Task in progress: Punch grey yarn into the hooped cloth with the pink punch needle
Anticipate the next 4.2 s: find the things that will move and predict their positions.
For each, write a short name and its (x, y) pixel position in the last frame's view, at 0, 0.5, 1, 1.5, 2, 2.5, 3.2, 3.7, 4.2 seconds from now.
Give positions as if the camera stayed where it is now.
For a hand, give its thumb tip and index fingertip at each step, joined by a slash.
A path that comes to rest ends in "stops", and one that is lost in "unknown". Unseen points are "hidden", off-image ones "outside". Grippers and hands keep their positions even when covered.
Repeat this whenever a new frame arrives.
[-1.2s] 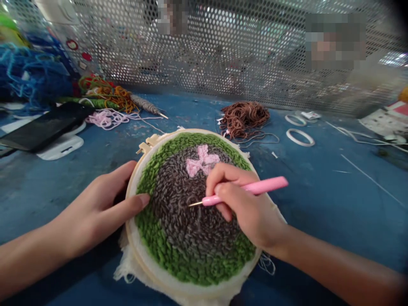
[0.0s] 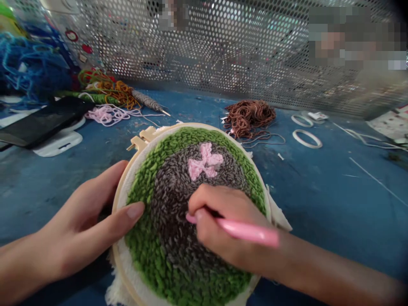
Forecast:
pink punch needle: (235, 229) (251, 197) (251, 200) (251, 198) (249, 199) (252, 201) (256, 226) (252, 193) (247, 198)
left hand: (148, 200)/(157, 175) (144, 197)/(158, 176) (147, 197)/(159, 175) (149, 196)/(159, 176) (149, 201)/(159, 169) (150, 202)/(159, 167) unknown
right hand: (198, 217)/(198, 227) (230, 191)/(230, 204) (225, 195)/(224, 207) (224, 195)/(223, 207) (223, 196)/(224, 207) (227, 195)/(225, 207) (212, 218)/(209, 234) (228, 187)/(229, 202) (220, 195)/(221, 209)

